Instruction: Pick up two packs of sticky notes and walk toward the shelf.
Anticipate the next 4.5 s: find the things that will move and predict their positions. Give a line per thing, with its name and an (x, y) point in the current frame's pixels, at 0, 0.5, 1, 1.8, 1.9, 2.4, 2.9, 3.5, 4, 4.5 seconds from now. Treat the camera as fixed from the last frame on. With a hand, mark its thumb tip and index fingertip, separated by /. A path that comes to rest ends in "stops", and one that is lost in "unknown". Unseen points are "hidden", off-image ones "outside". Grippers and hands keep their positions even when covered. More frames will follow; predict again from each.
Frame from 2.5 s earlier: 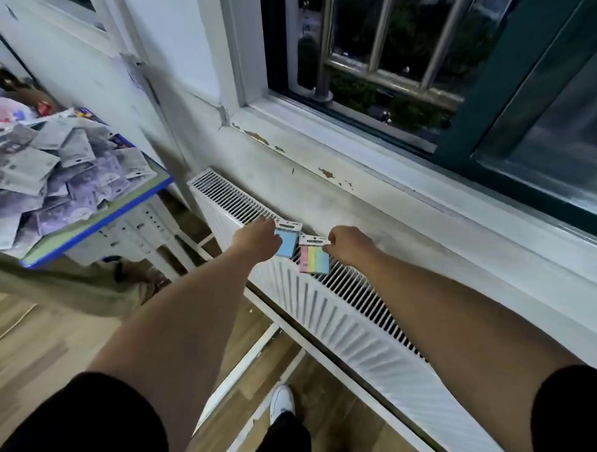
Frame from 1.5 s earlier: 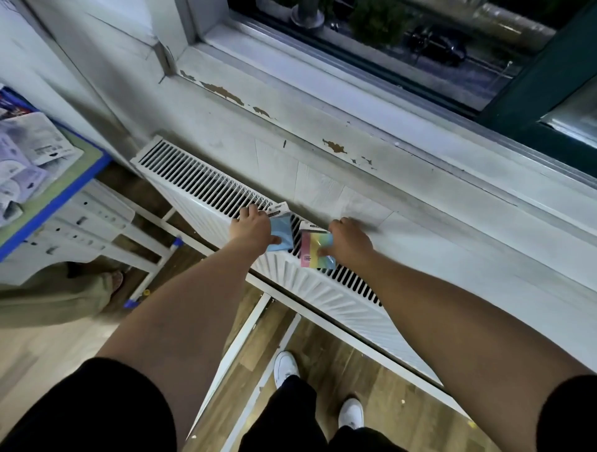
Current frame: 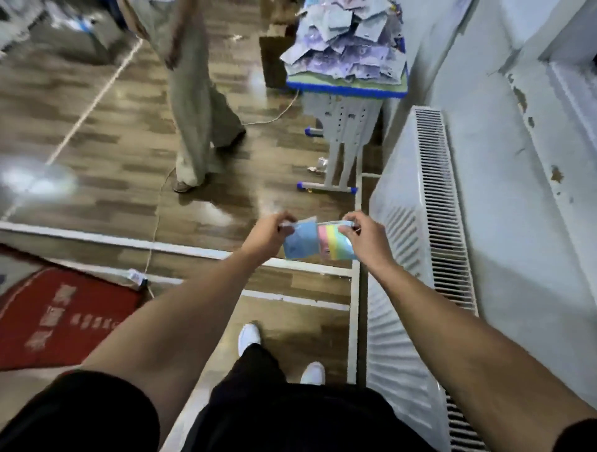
rainbow striped sticky note pack: (336, 240) (172, 308) outside outside outside outside outside outside outside outside
blue sticky note pack: (301, 239) (124, 337) outside outside outside outside outside outside outside outside
left hand: (291, 230)/(294, 224) (103, 340)/(96, 337) outside outside outside outside outside outside outside outside
right hand: (341, 228)/(343, 223) (169, 290)/(169, 284) outside outside outside outside outside outside outside outside

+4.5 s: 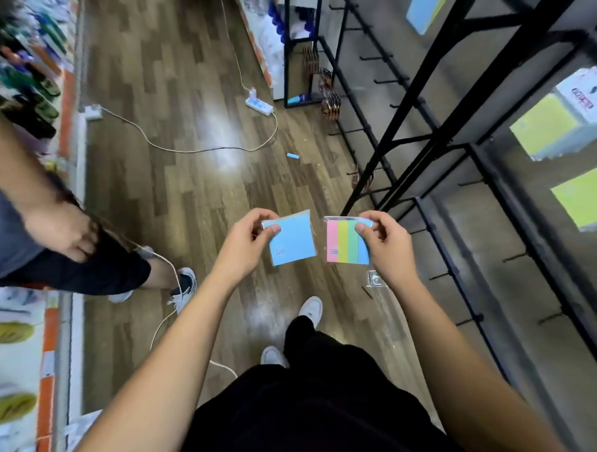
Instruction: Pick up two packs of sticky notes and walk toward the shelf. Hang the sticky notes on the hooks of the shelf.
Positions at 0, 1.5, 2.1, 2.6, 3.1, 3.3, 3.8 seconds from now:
rainbow striped sticky note pack: (348, 240) outside outside outside outside outside outside
blue sticky note pack: (290, 239) outside outside outside outside outside outside
left hand: (277, 226)/(278, 224) outside outside outside outside outside outside
right hand: (360, 225)/(358, 222) outside outside outside outside outside outside

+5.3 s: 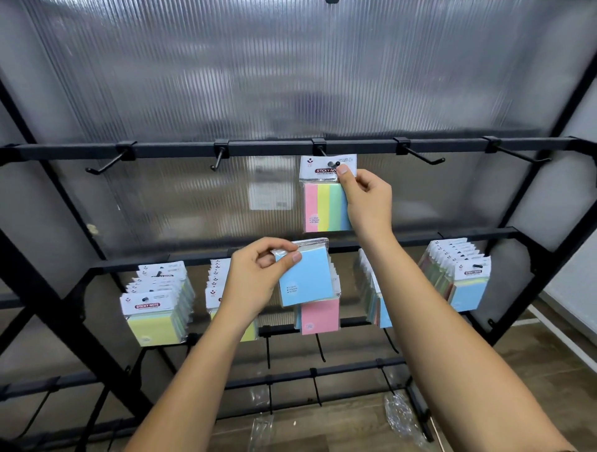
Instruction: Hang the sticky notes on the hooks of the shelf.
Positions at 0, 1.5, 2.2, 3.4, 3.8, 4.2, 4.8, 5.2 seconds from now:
blue sticky note pack: (304, 273) (450, 218) (431, 197) (417, 185) stops
left hand: (296, 254)/(295, 250) (398, 238)/(406, 232) (392, 233)/(395, 230) (365, 310)/(358, 309) (328, 318)/(313, 324) (325, 311)/(294, 316) (333, 316)/(304, 324) (334, 318)/(310, 323)
right hand: (341, 166)/(343, 197) (476, 191)/(463, 200) (457, 164)/(442, 187) (409, 294)/(416, 307) (393, 306)/(420, 304) (393, 304)/(418, 304) (405, 307)/(420, 325) (407, 308)/(420, 326)

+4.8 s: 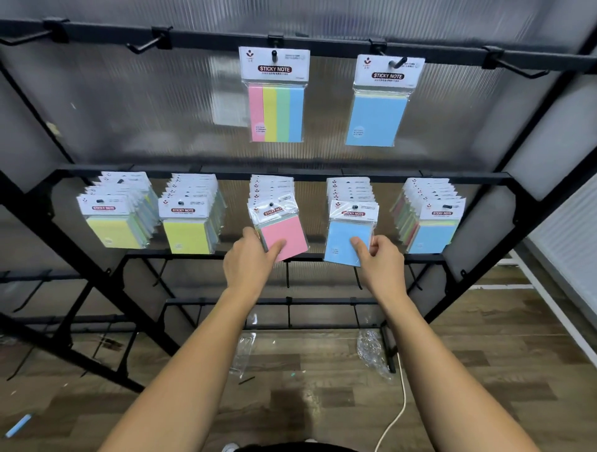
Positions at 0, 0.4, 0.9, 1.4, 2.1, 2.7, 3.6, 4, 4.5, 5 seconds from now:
pink sticky note pack: (280, 228) (277, 228) (273, 231) (270, 235) (255, 213) (315, 160) (344, 169) (336, 170) (388, 173) (491, 159)
blue sticky note pack: (350, 234) (350, 234) (344, 235) (320, 241) (317, 216) (386, 119) (391, 104) (378, 106) (383, 104) (383, 104)
left hand: (283, 238)/(255, 243) (283, 240)/(259, 242) (273, 240)/(260, 247) (268, 241)/(254, 242) (252, 220)/(252, 220) (303, 171)/(301, 169) (328, 174)/(328, 173) (322, 180)/(322, 176) (367, 180)/(368, 178) (443, 173)/(443, 180)
right hand: (357, 237)/(367, 255) (357, 238)/(366, 256) (351, 240)/(355, 256) (330, 242)/(339, 257) (334, 217)/(337, 239) (408, 125)/(399, 145) (412, 103)/(406, 137) (389, 127)/(379, 154) (404, 184)/(396, 196) (512, 162)/(493, 180)

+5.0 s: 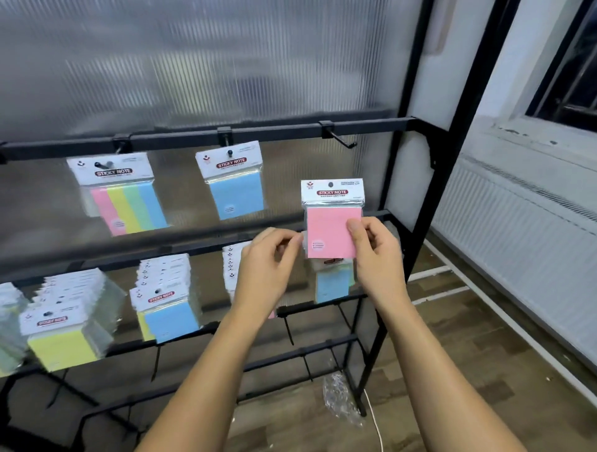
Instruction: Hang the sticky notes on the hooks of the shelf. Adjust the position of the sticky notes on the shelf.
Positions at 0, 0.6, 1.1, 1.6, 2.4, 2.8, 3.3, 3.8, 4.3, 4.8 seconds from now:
pink sticky note pack: (333, 220) (365, 182) (358, 183) (341, 173) (335, 172) stops
pink sticky note pack: (271, 312) (271, 312) (271, 312) (271, 312) (271, 312) (253, 297) (263, 298) (272, 309) (257, 296) (216, 271)
blue sticky note pack: (333, 278) (333, 278) (333, 278) (333, 278) (333, 278) (333, 274) (326, 278) (337, 284) (306, 265) (255, 218)
left hand: (298, 239)/(301, 244) (320, 242)/(318, 249) (316, 245)/(315, 252) (304, 248)/(303, 258) (281, 307)/(279, 316) (261, 307)/(228, 315) (266, 304)/(246, 314) (262, 315)/(256, 341) (243, 307)/(237, 332) (206, 281)/(203, 301)
right hand: (350, 220)/(343, 236) (380, 180)/(370, 198) (373, 179)/(363, 198) (350, 182)/(348, 203) (338, 286)/(351, 292) (327, 284)/(350, 280) (328, 286)/(341, 295) (350, 290)/(349, 303) (328, 272)/(322, 282) (281, 225)/(273, 232)

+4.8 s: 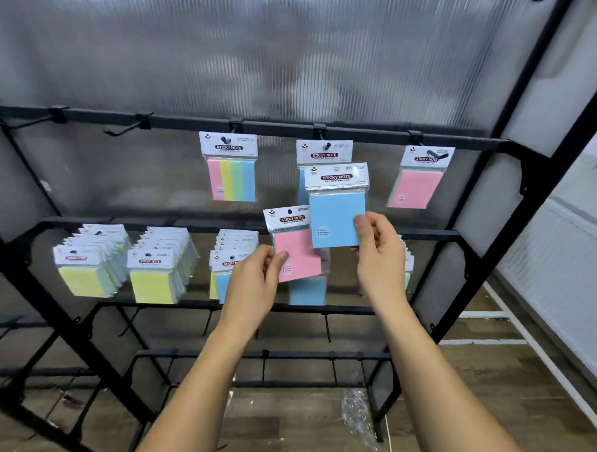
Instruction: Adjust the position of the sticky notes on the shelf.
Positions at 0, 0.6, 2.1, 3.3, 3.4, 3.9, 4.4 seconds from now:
pink sticky note pack: (295, 245) (277, 240) (334, 247) (441, 190) (441, 188) (425, 187) (423, 186)
blue sticky note pack: (337, 206) (328, 181) (319, 175) stops
left hand: (282, 252)/(276, 270) (271, 248)/(267, 261) (319, 252)/(312, 261) (372, 240)/(367, 247) (372, 241)/(369, 247) stops
right hand: (361, 217)/(351, 222) (350, 194)/(340, 198) (353, 254)/(350, 272) (465, 198)/(450, 205) (463, 197)/(450, 205) (449, 190)/(437, 201) (449, 188)/(434, 202)

